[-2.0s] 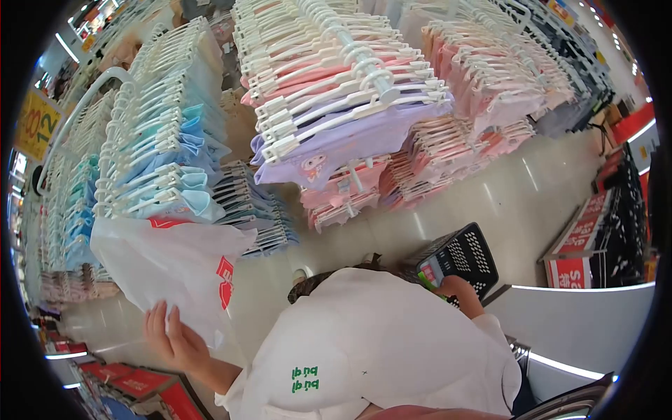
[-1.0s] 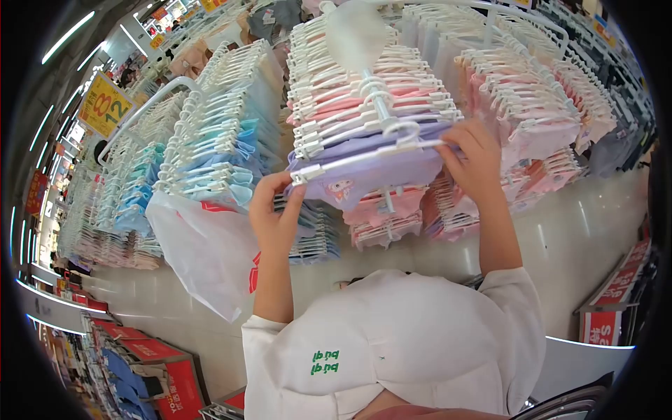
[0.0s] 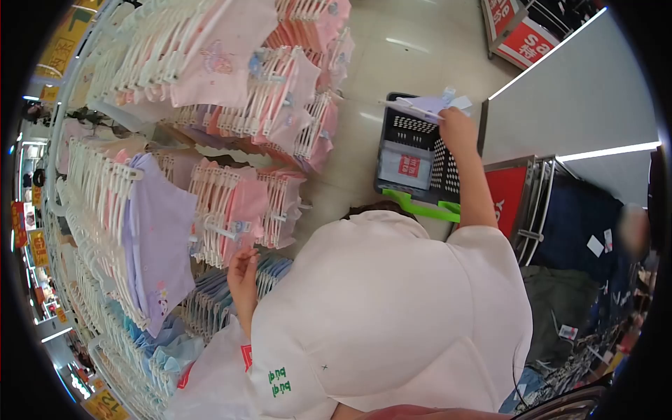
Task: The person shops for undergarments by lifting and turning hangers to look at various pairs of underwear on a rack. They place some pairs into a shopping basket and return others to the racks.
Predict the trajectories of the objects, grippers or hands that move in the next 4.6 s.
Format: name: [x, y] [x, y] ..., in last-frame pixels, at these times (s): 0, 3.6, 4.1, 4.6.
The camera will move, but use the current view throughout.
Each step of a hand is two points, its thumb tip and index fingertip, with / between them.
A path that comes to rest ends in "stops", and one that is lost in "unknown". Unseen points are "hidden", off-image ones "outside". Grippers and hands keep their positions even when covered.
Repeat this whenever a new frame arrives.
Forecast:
purple underwear on white hanger: [425, 106] [391, 147] stops
purple underwear on white hanger: [160, 236] [159, 238] [322, 156] [423, 166]
right hand: [441, 120]/[441, 117] [125, 233]/[115, 232] [382, 121]/[381, 102] [429, 160]/[428, 159]

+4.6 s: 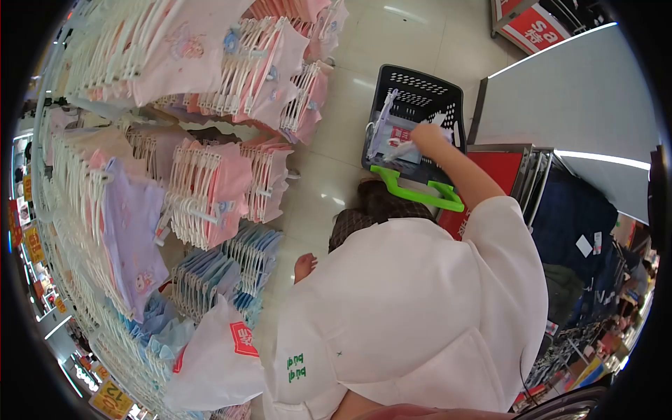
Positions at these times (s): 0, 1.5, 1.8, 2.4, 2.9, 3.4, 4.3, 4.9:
purple underwear on white hanger: [382, 122] [382, 122] [380, 122] [380, 123] [389, 107] [359, 146] [242, 265] [247, 264]
purple underwear on white hanger: [415, 145] [386, 115] [387, 122] [386, 125] [395, 108] [371, 141] [272, 275] [194, 234]
black shopping basket with green handle: [415, 128] [415, 128] [417, 131] [420, 124] [420, 127] [397, 128] stops
right hand: [421, 141]/[420, 139] [384, 141]/[383, 128] [395, 183]/[401, 179] [400, 183]/[404, 189] [400, 185]/[403, 191] [393, 165]/[395, 135] [264, 273]/[254, 276] [178, 209]/[161, 209]

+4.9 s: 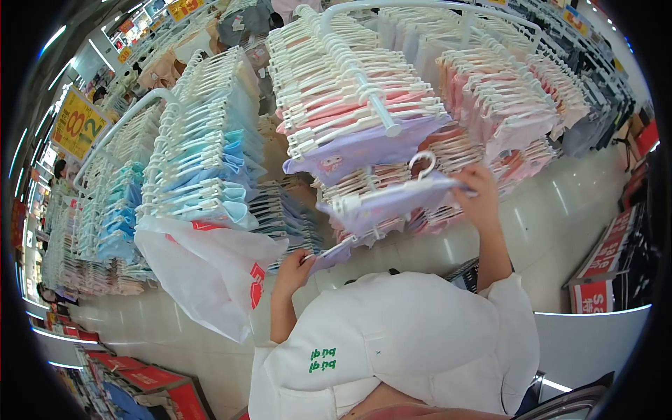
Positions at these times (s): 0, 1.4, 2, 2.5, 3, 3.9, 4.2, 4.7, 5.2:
purple underwear on white hanger: [336, 253] [384, 226] [384, 159] [374, 159] [388, 166] stops
purple underwear on white hanger: [394, 202] [379, 148] stops
black shopping basket with green handle: [465, 276] [465, 276] [465, 276] [465, 276] [465, 276] [494, 290] [507, 283] [528, 268] [541, 248]
left hand: [314, 258]/[309, 260] [391, 203]/[392, 189] [359, 163]/[356, 144] [343, 168]/[345, 149] [425, 358]/[451, 356] [528, 336]/[540, 328] [511, 302]/[519, 302] [454, 215]/[449, 213] [425, 237]/[422, 234]
right hand: [453, 190]/[453, 178] [433, 214]/[428, 203] [443, 139]/[441, 132] [434, 142]/[431, 128] [446, 252]/[448, 239] [466, 302]/[470, 303] [480, 293]/[483, 294] [503, 276]/[505, 278] [521, 262]/[523, 264]

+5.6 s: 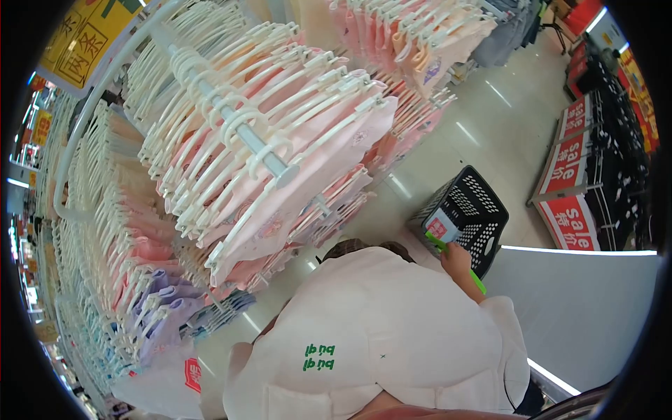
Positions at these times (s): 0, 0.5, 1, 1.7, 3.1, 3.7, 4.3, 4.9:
pale pink fairy-print underwear on hanger: [310, 189] [310, 189] [299, 188] [330, 217] [366, 227] [334, 183] [302, 186] [300, 184]
black shopping basket with green handle: [462, 220] [423, 220] stops
left hand: [298, 279]/[297, 273] [236, 281]/[213, 274] [227, 262]/[203, 253] [251, 295]/[231, 278] [319, 285]/[307, 270] [250, 246]/[236, 229] [217, 256]/[197, 241] [221, 257]/[199, 244]
right hand: [444, 253]/[449, 251] [430, 171]/[428, 152] [356, 125]/[350, 109] [387, 162]/[390, 144] [425, 193]/[422, 185] [402, 138]/[398, 123] [346, 128]/[333, 111] [340, 122]/[323, 103]

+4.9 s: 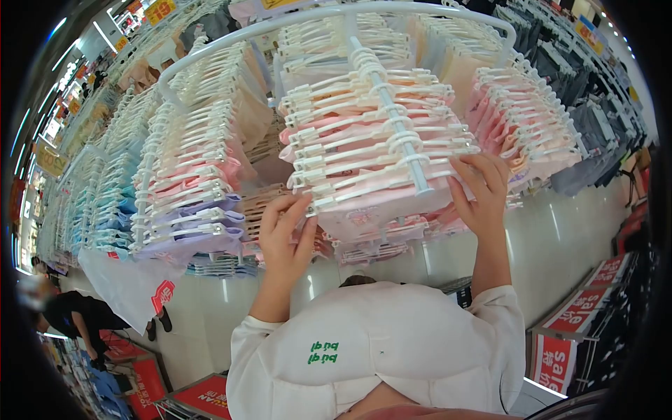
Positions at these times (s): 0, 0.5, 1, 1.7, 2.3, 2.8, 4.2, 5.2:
pale pink fairy-print underwear on hanger: [386, 205] [388, 209] [387, 212] [385, 214] [392, 214] [393, 214] [399, 214] [396, 201]
black shopping basket with green handle: [458, 292] [458, 292] [458, 292] [458, 292] [458, 292] [458, 292] [458, 292] [462, 325]
left hand: [313, 219]/[305, 198] [312, 223]/[309, 206] [311, 231]/[309, 213] [314, 220]/[303, 188] [318, 227]/[311, 199] [324, 221]/[302, 175] [315, 220]/[306, 205] [268, 328]/[263, 319]
right hand: [456, 179]/[457, 161] [457, 180]/[458, 167] [454, 181]/[456, 165] [460, 180]/[470, 153] [464, 186]/[475, 158] [460, 190]/[479, 154] [462, 204]/[490, 175] [444, 322]/[454, 321]

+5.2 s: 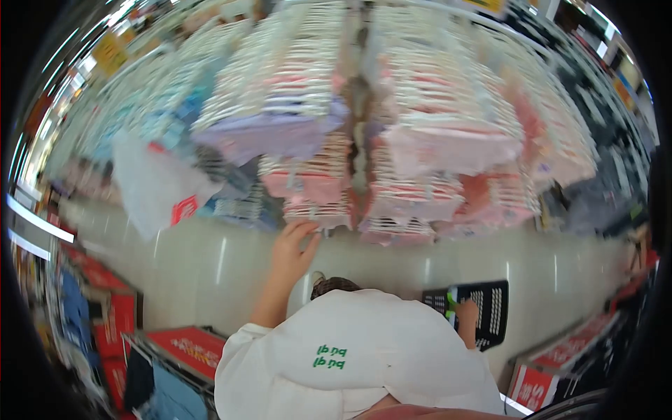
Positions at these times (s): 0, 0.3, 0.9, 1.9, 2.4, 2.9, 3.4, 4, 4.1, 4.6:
black shopping basket with green handle: [470, 312] [471, 304] [440, 301] [406, 315] [440, 330] [470, 325] [521, 297] [554, 252] [555, 243] [556, 202]
left hand: [316, 236]/[315, 225] [233, 241]/[230, 231] [164, 231]/[153, 220] [227, 245]/[225, 234] [392, 323]/[410, 310] [427, 324]/[429, 324] [490, 332]/[489, 327] [542, 293]/[537, 288] [545, 284]/[541, 280] [559, 237]/[555, 235]
right hand: [455, 304]/[464, 306] [444, 314]/[450, 313] [419, 306]/[427, 307] [387, 334]/[394, 339] [391, 331]/[398, 334] [424, 349]/[428, 353] [493, 335]/[495, 340] [545, 293]/[545, 295] [550, 284]/[550, 286] [561, 238]/[561, 239]

